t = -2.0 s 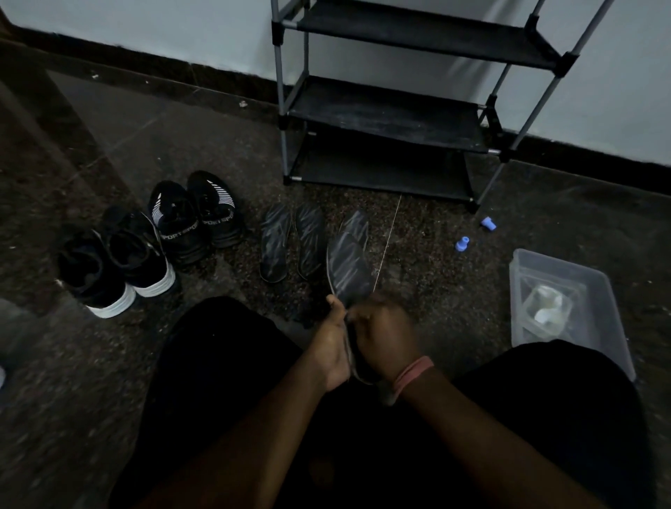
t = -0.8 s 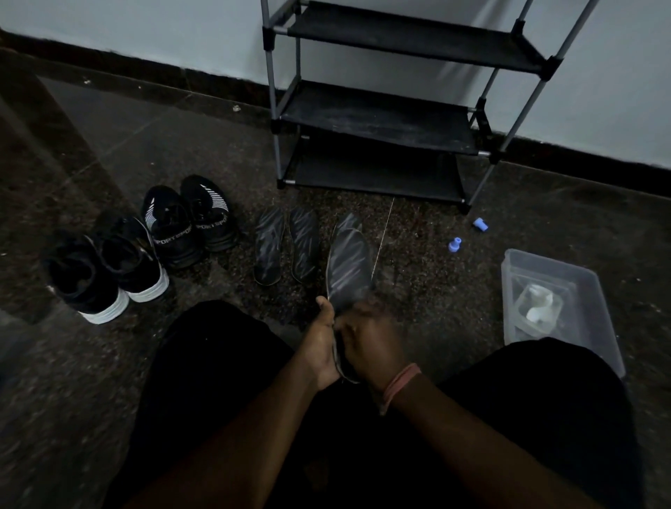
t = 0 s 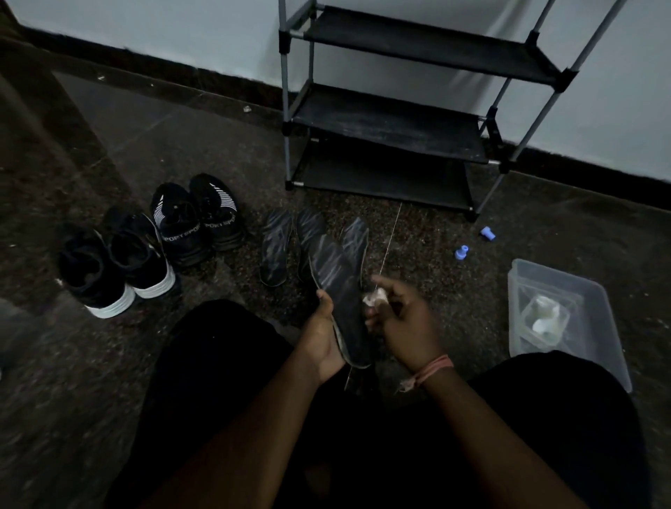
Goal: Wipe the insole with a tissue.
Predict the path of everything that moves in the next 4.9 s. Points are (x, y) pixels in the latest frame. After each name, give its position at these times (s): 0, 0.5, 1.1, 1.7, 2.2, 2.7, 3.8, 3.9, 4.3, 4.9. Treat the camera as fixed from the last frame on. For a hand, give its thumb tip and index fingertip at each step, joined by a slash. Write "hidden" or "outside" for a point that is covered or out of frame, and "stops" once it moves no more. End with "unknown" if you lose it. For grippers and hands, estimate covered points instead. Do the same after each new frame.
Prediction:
dark insole with faint chalk streaks: (343, 299) (349, 298) (353, 300) (342, 293) (333, 291) (339, 286) (345, 294) (343, 298) (351, 312) (346, 302)
crumpled white tissue: (374, 299) (347, 342) (353, 341) (350, 321) (373, 305) (342, 321) (354, 315) (352, 321) (356, 297) (361, 298)
left hand: (323, 290)/(370, 301) (329, 295)/(369, 305) (336, 303)/(380, 320) (324, 298)/(363, 309) (315, 284)/(355, 295) (317, 287)/(366, 303) (333, 297)/(359, 293) (328, 293)/(361, 296) (322, 285)/(372, 304) (317, 288)/(367, 304)
right hand: (382, 298)/(372, 283) (355, 344)/(345, 345) (357, 338)/(353, 344) (352, 324)/(349, 330) (376, 301)/(377, 290) (352, 327)/(342, 329) (360, 321)/(349, 304) (358, 327)/(346, 317) (362, 302)/(359, 302) (345, 332)/(341, 339)

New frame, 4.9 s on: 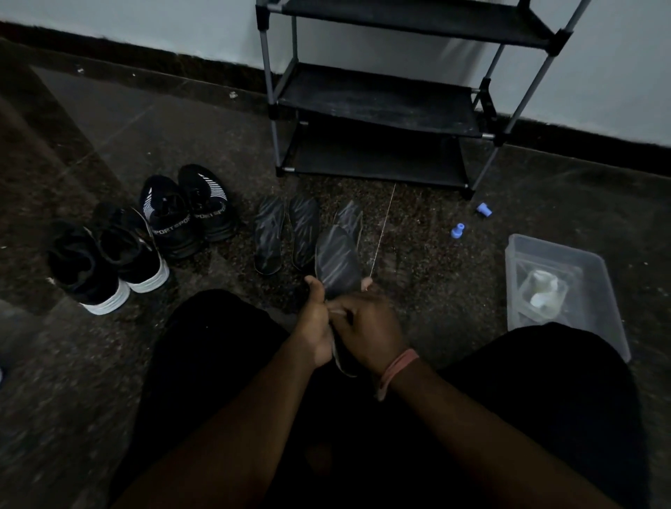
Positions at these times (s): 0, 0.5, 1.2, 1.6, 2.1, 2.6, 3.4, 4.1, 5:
dark insole with faint chalk streaks: (341, 285) (351, 305) (354, 275) (355, 239) (357, 237) (350, 243) (353, 236) (358, 233) (365, 249)
crumpled white tissue: (355, 280) (360, 280) (365, 261) (363, 242) (361, 223) (357, 231) (350, 246) (351, 236) (363, 233)
left hand: (310, 274)/(362, 287) (322, 280)/(362, 291) (339, 256)/(365, 262) (324, 221)/(369, 235) (335, 215)/(367, 228) (329, 218)/(359, 226) (326, 207)/(366, 222) (329, 210)/(369, 224) (336, 219)/(373, 231)
right hand: (339, 315)/(335, 322) (372, 289)/(365, 289) (372, 262)/(368, 265) (352, 242)/(348, 248) (367, 222)/(365, 228) (362, 238)/(357, 238) (354, 244)/(349, 243) (353, 236)/(353, 245) (367, 235)/(367, 241)

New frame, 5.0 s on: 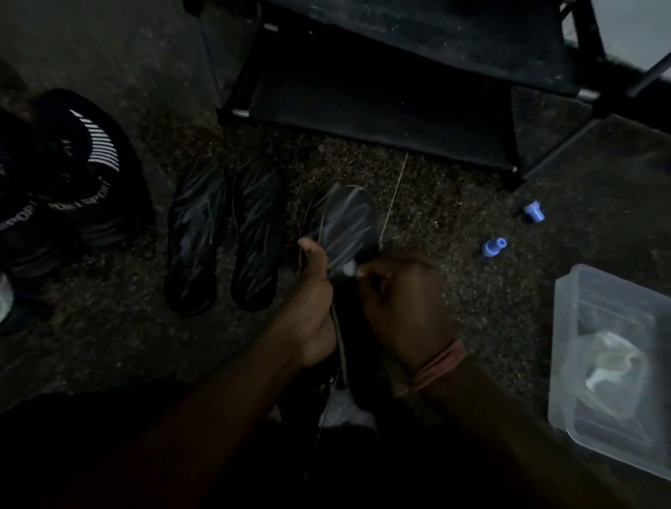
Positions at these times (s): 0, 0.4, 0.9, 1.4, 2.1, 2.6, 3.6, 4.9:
dark insole with faint chalk streaks: (351, 289) (339, 275) (328, 265) (351, 275) (336, 280) (344, 265) (347, 305) (336, 282)
crumpled white tissue: (349, 270) (377, 246) (361, 261) (362, 261) (353, 264) (335, 279) (344, 268) (362, 256)
left hand: (304, 236)/(367, 253) (287, 222)/(350, 232) (312, 218)/(363, 234) (319, 231)/(375, 245) (298, 218)/(352, 230) (300, 233)/(380, 250) (326, 238)/(374, 258) (293, 216)/(350, 224)
right hand: (357, 275)/(356, 285) (384, 249)/(379, 251) (366, 256)/(357, 246) (364, 262)/(359, 257) (357, 269)/(348, 256) (339, 278)/(325, 272) (353, 272)/(349, 271) (384, 248)/(367, 241)

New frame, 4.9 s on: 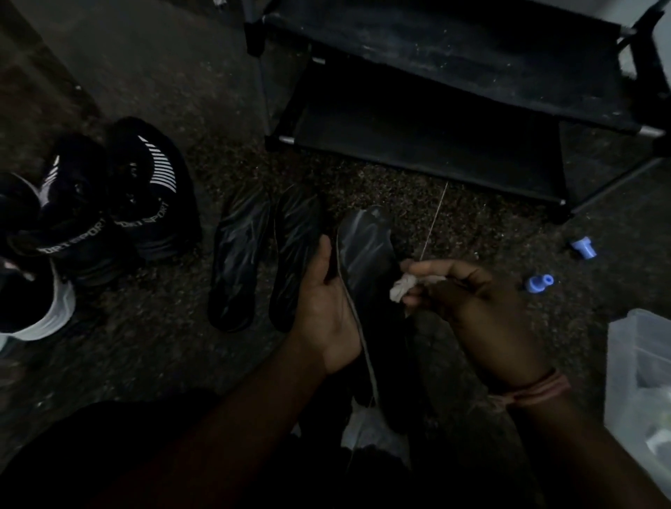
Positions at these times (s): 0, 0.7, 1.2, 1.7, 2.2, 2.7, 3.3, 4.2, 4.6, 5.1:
dark insole with faint chalk streaks: (375, 310) (383, 315) (400, 332) (382, 344) (394, 348) (385, 350) (398, 338) (392, 359) (383, 366) (373, 364)
crumpled white tissue: (405, 287) (388, 307) (421, 294) (374, 310) (413, 289) (383, 309) (420, 277) (405, 282) (403, 286) (381, 308)
left hand: (337, 242)/(392, 252) (345, 253)/(415, 268) (364, 265)/(422, 280) (354, 269)/(416, 292) (365, 271)/(433, 294) (362, 274)/(422, 295) (370, 271)/(420, 278) (386, 278)/(421, 285) (390, 288)/(420, 294) (383, 285)/(420, 297)
right hand: (428, 280)/(411, 272) (392, 305)/(386, 300) (430, 289)/(422, 287) (386, 311)/(373, 309) (421, 285)/(413, 283) (390, 301)/(380, 299) (425, 271)/(419, 268) (414, 291)/(404, 278) (407, 294)/(397, 285) (384, 310)/(378, 302)

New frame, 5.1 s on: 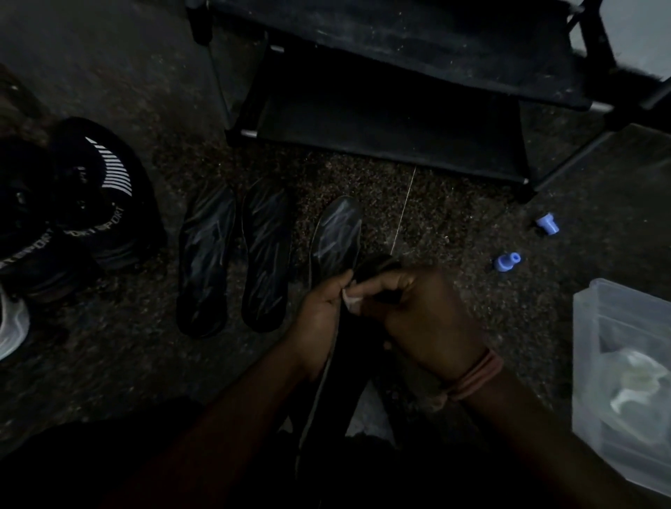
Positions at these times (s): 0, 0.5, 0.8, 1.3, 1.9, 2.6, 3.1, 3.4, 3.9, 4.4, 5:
dark insole with faint chalk streaks: (348, 357) (355, 358) (349, 358) (352, 350) (359, 363) (358, 340) (354, 347) (364, 356) (365, 362) (348, 329) (356, 303)
crumpled white tissue: (351, 300) (374, 275) (361, 305) (343, 300) (352, 281) (361, 278) (341, 290) (360, 273) (359, 275) (397, 274) (381, 305)
left hand: (353, 277)/(390, 285) (362, 279)/(395, 287) (346, 263)/(398, 285) (321, 251)/(372, 255) (329, 261)/(372, 267) (318, 251)/(363, 251) (313, 246)/(360, 244) (332, 256)/(377, 261) (333, 261)/(378, 266) (291, 239)/(350, 247) (327, 237)/(376, 253)
right hand: (355, 302)/(348, 294) (383, 280)/(370, 272) (362, 303)/(359, 298) (346, 303)/(336, 295) (358, 284)/(349, 273) (364, 278)/(360, 270) (347, 290)/(338, 279) (367, 277)/(359, 265) (365, 276)/(358, 267) (393, 272)/(391, 266) (372, 288)/(376, 301)

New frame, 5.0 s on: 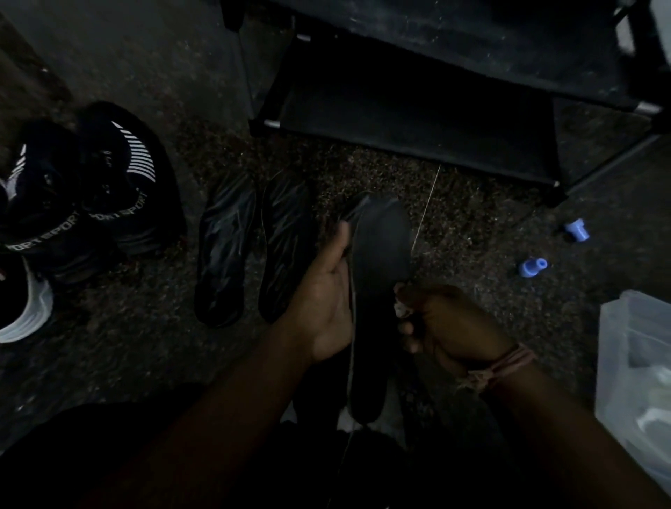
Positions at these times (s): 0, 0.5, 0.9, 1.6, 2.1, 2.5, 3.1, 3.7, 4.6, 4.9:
dark insole with faint chalk streaks: (375, 302) (375, 340) (382, 354) (367, 309) (344, 303) (348, 287) (381, 283) (425, 269) (419, 236) (419, 236)
crumpled white tissue: (402, 306) (392, 264) (409, 265) (406, 272) (350, 303) (307, 338) (401, 291) (434, 276) (384, 278) (377, 277)
dark insole with bold chalk streaks: (362, 227) (362, 227) (362, 227) (362, 227) (362, 227) (362, 227) (362, 227) (351, 255) (344, 239) (336, 232)
left hand: (349, 233)/(398, 253) (399, 305)/(418, 261) (407, 320)/(423, 263) (368, 255)/(395, 262) (363, 270)/(387, 270) (354, 261)/(395, 278) (365, 262)/(376, 248) (329, 260)/(328, 245) (323, 221)/(378, 247) (306, 214)/(379, 244)
right hand: (393, 288)/(396, 302) (396, 275)/(392, 264) (413, 269)/(407, 262) (406, 274)/(401, 264) (355, 306)/(346, 304) (316, 332)/(306, 330) (394, 290)/(385, 288) (433, 281)/(431, 278) (389, 271)/(381, 265) (386, 270)/(377, 253)

